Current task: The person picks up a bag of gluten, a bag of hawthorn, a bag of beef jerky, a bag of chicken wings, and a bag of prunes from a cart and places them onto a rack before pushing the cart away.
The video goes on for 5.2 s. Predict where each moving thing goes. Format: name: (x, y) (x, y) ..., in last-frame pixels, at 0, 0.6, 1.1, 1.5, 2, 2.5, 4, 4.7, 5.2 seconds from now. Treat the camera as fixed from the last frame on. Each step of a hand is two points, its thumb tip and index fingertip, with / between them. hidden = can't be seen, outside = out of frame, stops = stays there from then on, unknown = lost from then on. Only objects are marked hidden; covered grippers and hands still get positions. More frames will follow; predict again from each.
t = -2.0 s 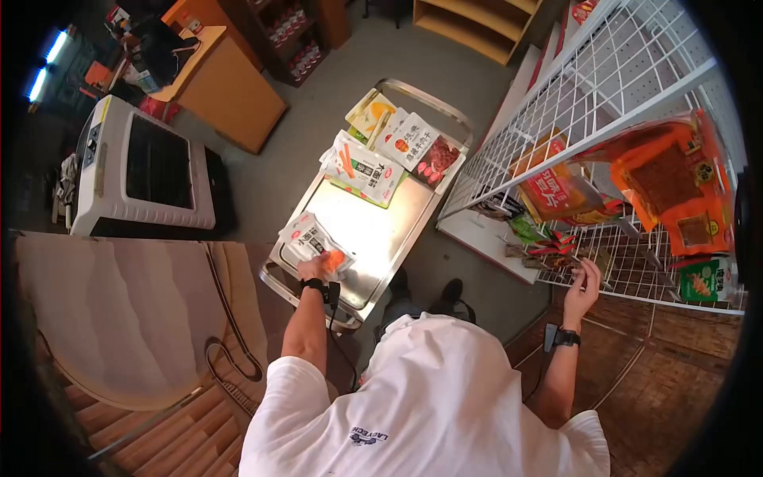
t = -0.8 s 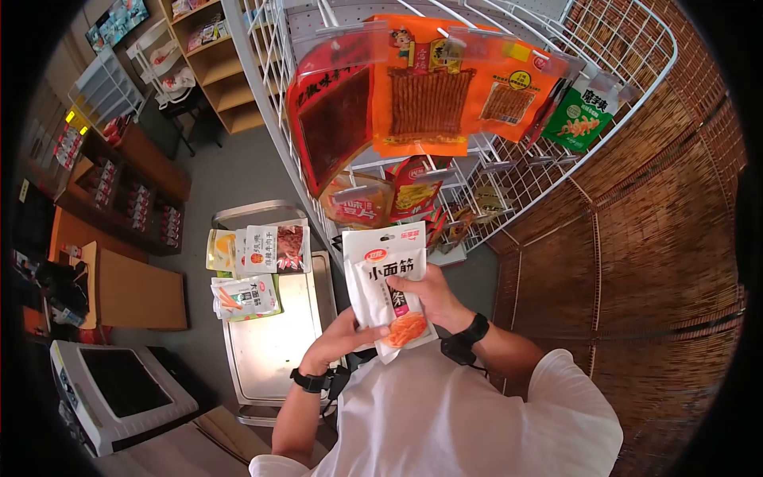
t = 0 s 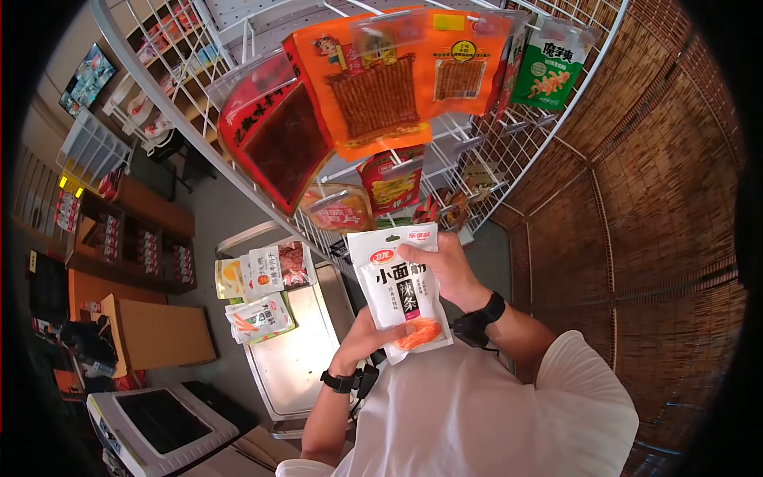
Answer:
white small-gluten snack bags: (402, 290) (467, 195) (461, 181) (460, 179) (454, 173) (445, 165) stops
white large-gluten snack bags: (259, 318) (259, 318) (259, 318) (259, 318) (259, 318) (259, 318) (266, 334) (276, 346) (317, 322)
left hand: (411, 331)/(408, 302) (377, 336)/(375, 319) (369, 329)/(369, 316) (370, 330)/(369, 317) (374, 330)/(374, 319) (358, 334)/(361, 329) (258, 339)/(260, 334) (275, 350)/(273, 354) (301, 336)/(295, 318)
right hand: (404, 250)/(396, 243) (469, 171)/(466, 166) (464, 156)/(460, 151) (467, 153)/(462, 146) (466, 153)/(459, 144) (461, 155)/(459, 145) (469, 212)/(463, 206) (475, 217)/(469, 213) (380, 299)/(364, 273)

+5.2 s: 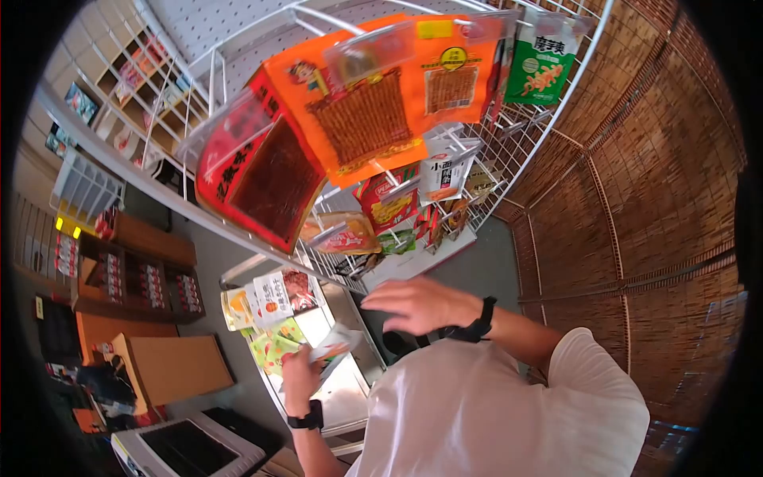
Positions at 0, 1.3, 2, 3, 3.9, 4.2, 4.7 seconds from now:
white large-gluten snack bags: (330, 349) (453, 242) (470, 263) (510, 197) (499, 164) (501, 163) (496, 158)
left hand: (317, 365)/(308, 349) (456, 303)/(443, 273) (457, 322)/(452, 288) (433, 321)/(425, 288) (415, 330)/(410, 311) stops
right hand: (392, 327)/(373, 304) (480, 257)/(466, 237) (478, 229)/(469, 219) (513, 176)/(511, 172) (503, 143)/(497, 136) stops

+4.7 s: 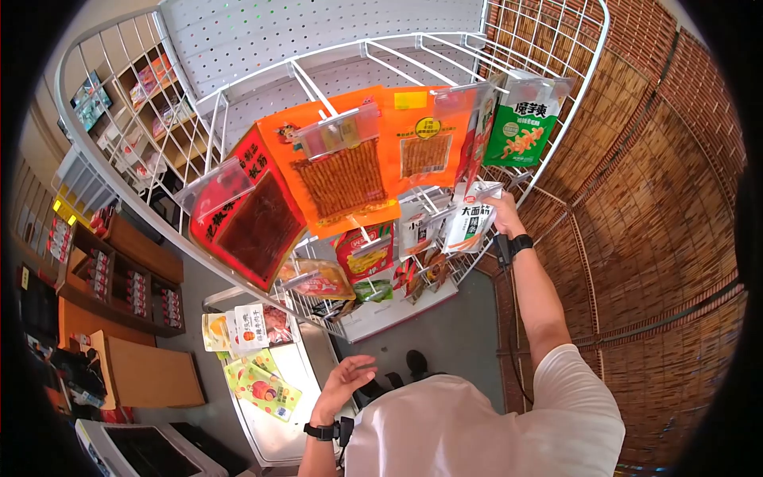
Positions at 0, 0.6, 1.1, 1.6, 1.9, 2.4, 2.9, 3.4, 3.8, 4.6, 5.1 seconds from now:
light green hawthorn bags: (262, 385) (262, 385) (262, 385) (265, 384) (251, 386) (254, 371) (260, 386) (283, 415) (370, 355) (414, 308) (400, 316)
left hand: (372, 377)/(371, 360) (365, 378)/(363, 363) (279, 389)/(275, 385) (281, 400)/(281, 402) (257, 402)/(257, 399) (273, 382)/(266, 380) (257, 395)/(263, 393) (264, 413)/(261, 410) (329, 372)/(333, 368) (390, 329)/(385, 315) (385, 342)/(385, 326)
right hand: (483, 200)/(479, 193) (484, 197)/(489, 205) (493, 253)/(497, 241) (503, 323)/(498, 315) (499, 361)/(496, 364) (490, 364)/(486, 363) (482, 370)/(477, 372) (382, 344)/(377, 341) (347, 386)/(346, 369) (438, 308)/(432, 303) (427, 315)/(419, 309)

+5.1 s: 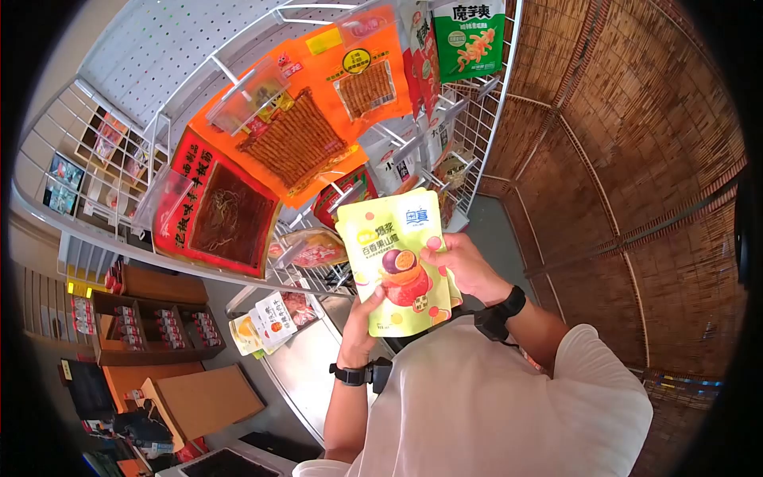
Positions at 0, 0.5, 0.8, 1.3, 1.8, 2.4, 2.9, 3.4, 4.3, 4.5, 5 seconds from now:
light green hawthorn bags: (398, 262) (408, 260) (420, 266) (417, 265) (419, 270) (424, 268) (428, 265) (434, 257) (484, 134) (482, 131) (479, 124)
left hand: (386, 293)/(386, 276) (405, 308)/(405, 288) (413, 314)/(414, 294) (405, 312)/(408, 293) (408, 319)/(408, 297) (409, 313)/(405, 293) (416, 309)/(409, 286) (422, 302)/(415, 280) (373, 327)/(377, 319) (376, 326)/(380, 319) (382, 320)/(387, 313)
right hand: (423, 253)/(415, 249) (434, 248)/(422, 243) (439, 224)/(429, 227) (442, 224)/(433, 223) (441, 226)/(435, 221) (445, 222)/(438, 219) (448, 217)/(443, 216) (455, 211)/(450, 212) (494, 109)/(493, 111) (491, 103)/(490, 105) (490, 98)/(486, 97)

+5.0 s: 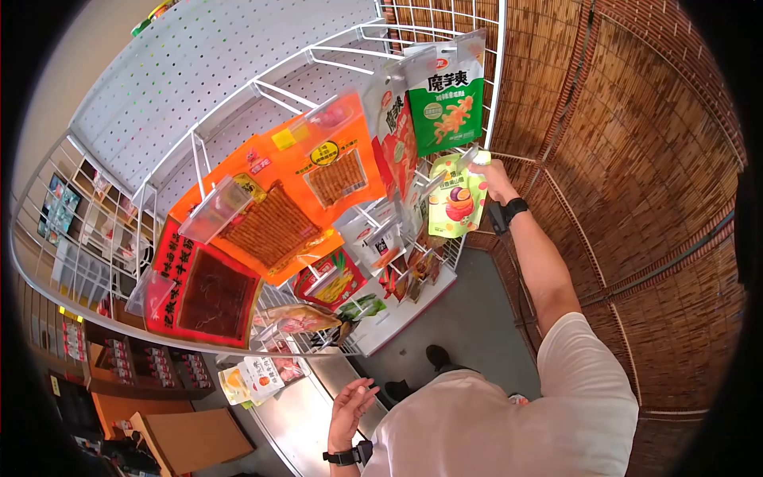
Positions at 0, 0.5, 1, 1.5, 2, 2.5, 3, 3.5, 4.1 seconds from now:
white and red beef jerky bags: (269, 372) (269, 372) (269, 372) (269, 372) (265, 369) (242, 386) (239, 430) (243, 424) (257, 432)
left hand: (360, 389)/(366, 381) (358, 391)/(363, 383) (295, 417)/(299, 411) (262, 389)/(247, 395) (263, 391)/(253, 393) (254, 401)/(255, 406) (241, 422)/(237, 417) (270, 412)/(275, 406) (302, 413)/(306, 406)
right hand: (469, 165)/(467, 164) (469, 166)/(467, 163) (497, 218)/(493, 217) (495, 350)/(492, 353) (495, 364)/(499, 365) (412, 352)/(412, 348) (281, 417)/(278, 411) (288, 397)/(300, 395) (324, 395)/(327, 393)

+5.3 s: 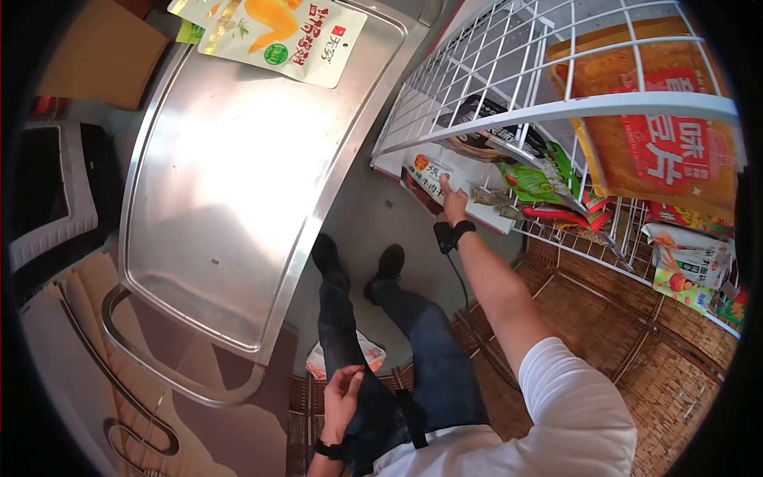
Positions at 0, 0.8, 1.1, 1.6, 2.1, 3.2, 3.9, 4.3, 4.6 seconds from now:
white and red beef jerky bags: (432, 182) (432, 152) (434, 99) (434, 99) (434, 99) hidden hidden hidden hidden
cream and yellow chicken wing bags: (274, 26) (274, 26) (274, 26) (276, 30) (270, 67) (218, 206) (246, 173) (271, 243) (305, 281)
left hand: (360, 375)/(360, 369) (365, 356)/(367, 350) (379, 341)/(383, 333) (248, 28)/(242, 47) (238, 72)/(247, 64) (192, 210)/(138, 145) (213, 169)/(190, 136) (202, 173)/(205, 157) (234, 192)/(253, 196)
right hand: (442, 176)/(441, 179) (443, 169)/(444, 170) (436, 187)/(440, 188) (430, 328)/(430, 322) (421, 300)/(418, 295) (171, 223)/(147, 198) (253, 159)/(258, 115) (280, 140)/(283, 127) (329, 195)/(326, 177)

